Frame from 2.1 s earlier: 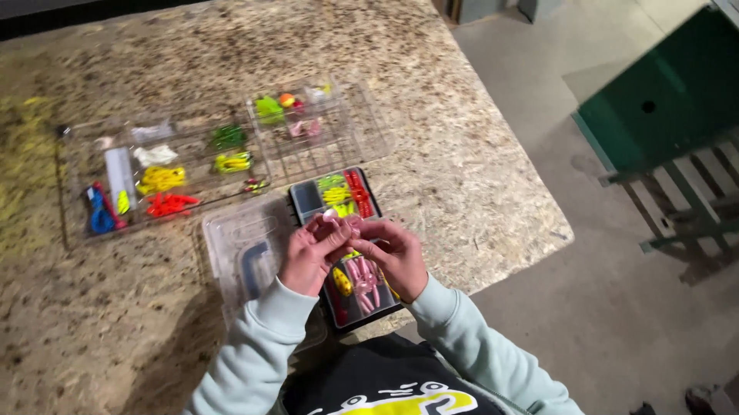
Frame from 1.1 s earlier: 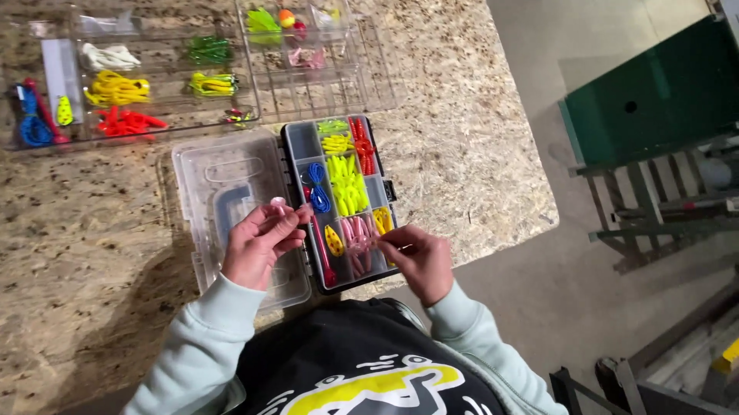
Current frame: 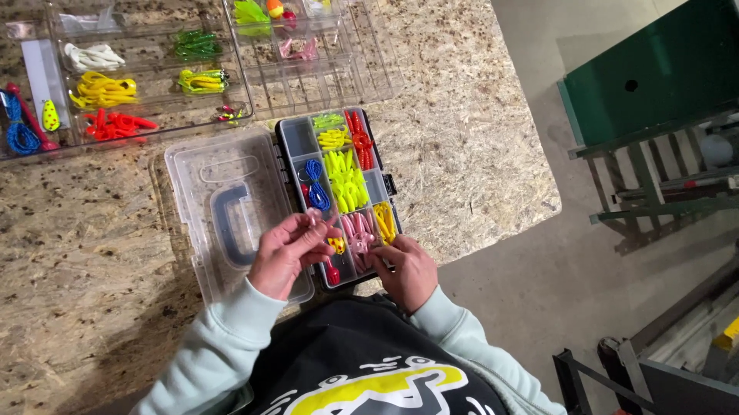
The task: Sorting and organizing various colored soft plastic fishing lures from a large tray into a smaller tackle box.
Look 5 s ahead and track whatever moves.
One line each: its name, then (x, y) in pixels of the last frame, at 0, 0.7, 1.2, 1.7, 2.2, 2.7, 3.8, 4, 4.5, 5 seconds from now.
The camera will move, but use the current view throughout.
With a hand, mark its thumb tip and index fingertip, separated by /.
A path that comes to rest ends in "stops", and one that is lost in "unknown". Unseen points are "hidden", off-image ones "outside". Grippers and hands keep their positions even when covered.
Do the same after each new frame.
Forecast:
bunch of pink soft plastic lures: (319, 219) (343, 238) (324, 222) (330, 237) (332, 238) (331, 245) (374, 248) (368, 238) stops
left hand: (327, 220)/(324, 224) (355, 239)/(352, 240) (334, 233)/(331, 220) (326, 231)/(328, 225) (330, 233)/(331, 228) (329, 238)/(328, 234) (375, 246)/(375, 242) (366, 237)/(368, 222) (363, 263)/(361, 259) (364, 259)/(360, 256)
right hand: (371, 258)/(373, 256) (395, 228)/(395, 226) (369, 254)/(377, 256) (378, 259)/(388, 264) (372, 255)/(383, 262) (374, 255)/(382, 256) (374, 256)/(379, 253) (375, 258)/(386, 257) (377, 255)/(381, 252) (378, 251)/(372, 246)

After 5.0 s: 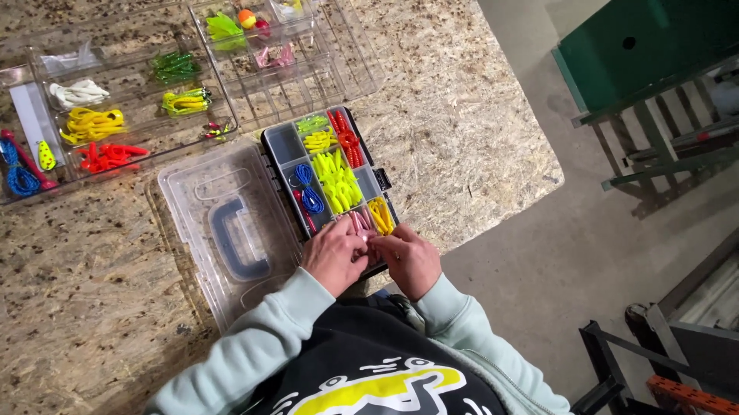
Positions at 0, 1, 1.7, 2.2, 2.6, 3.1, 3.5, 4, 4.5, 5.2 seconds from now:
pink curly-tail lure: (263, 58) (263, 58) (264, 42) (265, 30) (353, 167) (364, 241) (367, 243) (369, 242) hidden hidden
left hand: (365, 257)/(362, 254) (304, 156)/(297, 163) (258, 36)/(262, 43) (269, 30)/(256, 27) (349, 171)/(350, 156) (362, 237)/(369, 233) (361, 240)/(361, 239) (358, 240)/(355, 239) (243, 56)/(244, 51) (281, 71)/(290, 66)
right hand: (378, 246)/(371, 242) (378, 238)/(379, 234) (418, 248)/(418, 244) (428, 237)/(426, 231) (403, 215)/(410, 195) (375, 257)/(375, 253) (370, 263)/(377, 264) (374, 262)/(374, 256) (400, 253)/(396, 245) (414, 252)/(412, 245)

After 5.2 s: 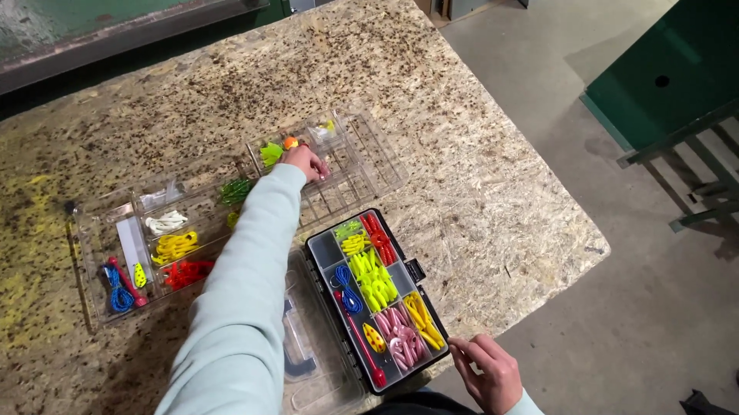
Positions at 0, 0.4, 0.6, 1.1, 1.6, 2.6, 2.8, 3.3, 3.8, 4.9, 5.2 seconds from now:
clump of pink soft plastic lures: (322, 171) (322, 171) (322, 168) (321, 161) (310, 155) (385, 349) (396, 360) (359, 347) (336, 353) (341, 366) (326, 375)
left hand: (319, 178)/(326, 173) (320, 179)/(320, 170) (324, 178)/(323, 168) (324, 169)/(318, 166) (309, 154)/(312, 152) (392, 347)/(379, 344) (390, 347)/(379, 347) (369, 341)/(358, 337) (353, 345)/(346, 341) (346, 358)/(343, 354) (332, 367)/(330, 362)
right hand: (452, 350)/(449, 343) (448, 347)/(447, 340) (446, 346)/(444, 337) (447, 345)/(445, 337) (445, 346)/(441, 338) (401, 355)/(397, 344) (413, 355)/(405, 349) (427, 344)/(424, 329) (401, 362)/(402, 359) (388, 320)/(396, 316) (407, 331)/(415, 321)

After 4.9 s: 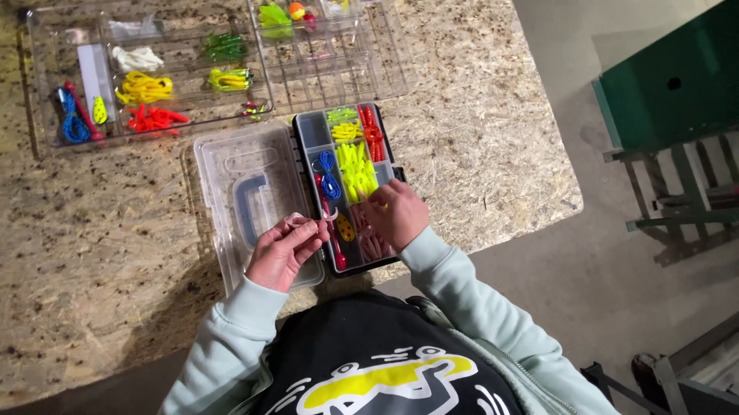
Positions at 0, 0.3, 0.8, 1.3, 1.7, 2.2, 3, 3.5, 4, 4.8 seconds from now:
clump of pink soft plastic lures: (312, 219) (296, 224) (306, 226) (321, 226) (336, 228) (363, 212) (343, 202) (367, 220) (372, 213) (372, 230)
left hand: (315, 222)/(313, 219) (300, 227)/(299, 225) (312, 227)/(312, 226) (330, 227)/(329, 227) (342, 229)/(341, 230) (371, 222)/(363, 217) (345, 210)/(349, 192) (377, 234)/(373, 203) (382, 221)/(376, 207) (361, 213)/(357, 218)
right hand: (364, 204)/(372, 203) (384, 203)/(393, 199) (370, 218)/(375, 219) (378, 214)/(378, 217) (362, 230)/(363, 198) (374, 233)/(379, 230) (376, 223)/(373, 221) (376, 226)/(376, 219) (397, 227)/(398, 226) (381, 243)/(390, 246)

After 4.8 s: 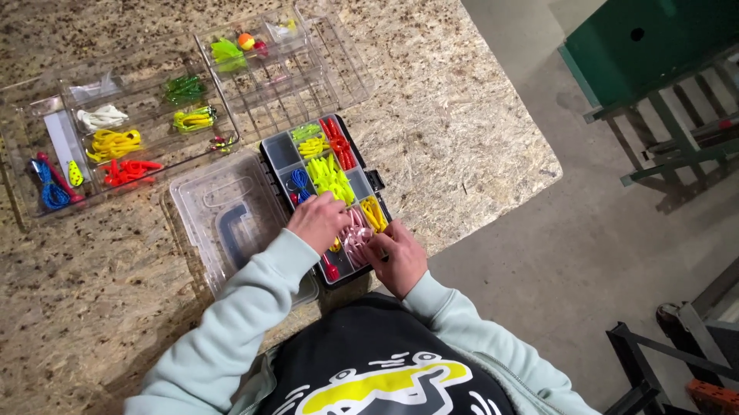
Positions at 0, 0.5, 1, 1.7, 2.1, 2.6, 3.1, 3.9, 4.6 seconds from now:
pink curly-tail lure: (279, 82) (279, 82) (279, 81) (271, 84) (349, 230) hidden hidden hidden hidden
left hand: (343, 222)/(341, 228) (334, 194)/(334, 199) (281, 82)/(276, 75) (264, 76)/(269, 61) (347, 228)/(346, 220) (338, 228)/(332, 225) (347, 232)/(338, 222) (306, 222)/(294, 236) (283, 217)/(281, 232)
right hand: (364, 248)/(374, 249) (364, 245)/(364, 236) (396, 243)/(395, 236) (401, 235)/(400, 232) (392, 223)/(389, 220) (378, 234)/(377, 231) (374, 240)/(371, 239) (375, 211)/(386, 215) (369, 211)/(373, 206)

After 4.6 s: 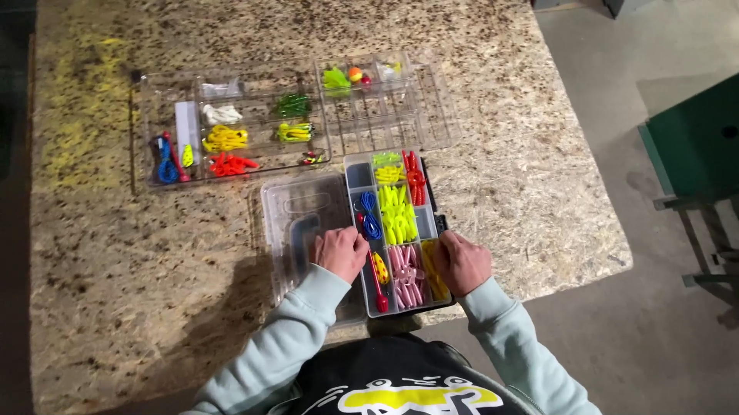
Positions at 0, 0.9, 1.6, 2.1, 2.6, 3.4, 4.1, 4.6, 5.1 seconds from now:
clear divided tackle box insert tray: (396, 231) (312, 254) (316, 260) (318, 250) stops
small clear packet of tackle: (389, 71) (389, 71) (389, 71) (390, 69) (393, 71) (279, 189) (292, 193) (289, 198) (287, 203)
left hand: (360, 237)/(353, 251) (282, 264)/(271, 277) (289, 262)/(279, 274) unknown
right hand: (438, 252)/(443, 248) (353, 276)/(360, 275) (366, 192)/(379, 195) (388, 76)/(382, 66) (385, 68)/(386, 63) (283, 192)/(286, 189) (393, 147)/(397, 146) (385, 140)/(387, 139) (402, 94)/(405, 95)

